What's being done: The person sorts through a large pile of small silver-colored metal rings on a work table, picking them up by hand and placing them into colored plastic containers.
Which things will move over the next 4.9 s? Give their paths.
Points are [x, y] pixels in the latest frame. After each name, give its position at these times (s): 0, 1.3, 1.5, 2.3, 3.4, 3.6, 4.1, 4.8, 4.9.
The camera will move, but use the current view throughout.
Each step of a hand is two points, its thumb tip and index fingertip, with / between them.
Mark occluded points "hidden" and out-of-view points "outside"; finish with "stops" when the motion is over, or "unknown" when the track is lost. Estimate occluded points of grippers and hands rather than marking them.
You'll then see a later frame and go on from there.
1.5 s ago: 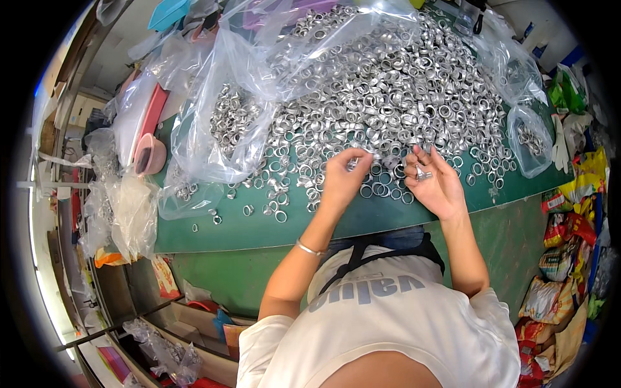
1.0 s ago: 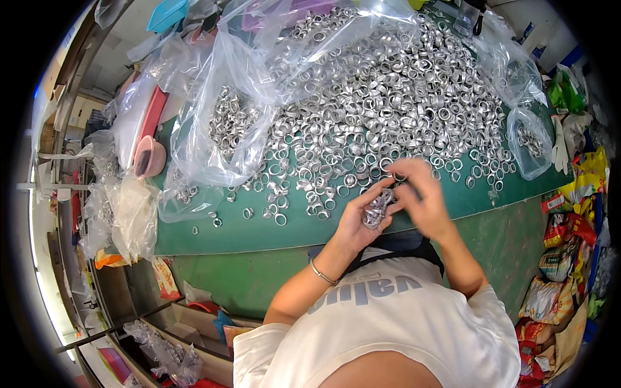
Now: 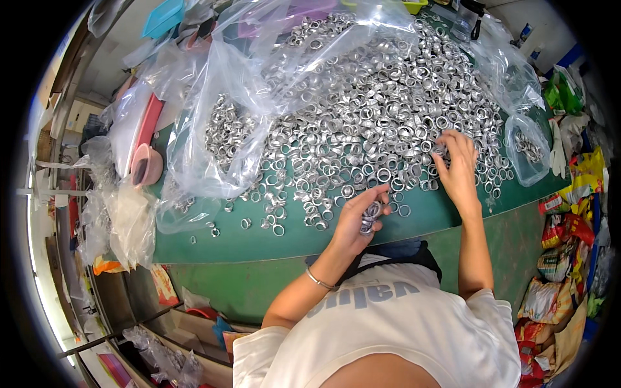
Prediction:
handful of silver metal rings: [370, 216] [355, 188] [360, 192] [355, 207] [365, 211] [362, 211] [370, 211] [372, 214] [367, 211]
left hand: [372, 188]/[385, 188] [348, 161]/[359, 155] [355, 166]/[366, 159] [351, 182]/[358, 167] [362, 193]/[371, 178] [355, 193]/[372, 179] [365, 198]/[381, 182] [369, 192]/[382, 182] [362, 190]/[376, 180]
right hand: [434, 156]/[438, 145] [359, 156]/[356, 145] [366, 105]/[370, 84] [363, 162]/[358, 135] [398, 114]/[403, 95] [383, 146]/[383, 125] [377, 117]/[382, 92] [423, 175]/[421, 167] [414, 180]/[412, 172]

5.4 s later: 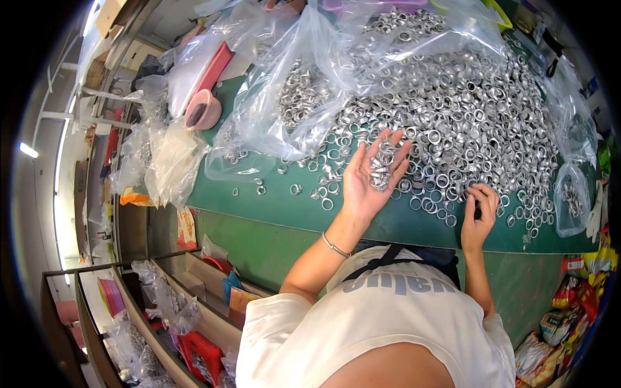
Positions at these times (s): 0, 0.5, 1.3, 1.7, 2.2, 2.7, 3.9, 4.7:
handful of silver metal rings: [381, 166] [303, 93] hidden hidden hidden hidden hidden hidden
left hand: [364, 142]/[385, 130] [296, 98]/[300, 94] [335, 284]/[333, 282] [352, 264]/[350, 263] [353, 259]/[354, 260] [350, 236]/[353, 237] [455, 135]/[452, 103] [480, 112]/[479, 89]
right hand: [472, 197]/[471, 191] [473, 195]/[471, 187] [457, 276]/[455, 278] [448, 261]/[446, 263] [452, 259]/[450, 262] [454, 255]/[452, 258] [505, 119]/[509, 101] [504, 29]/[484, 25]

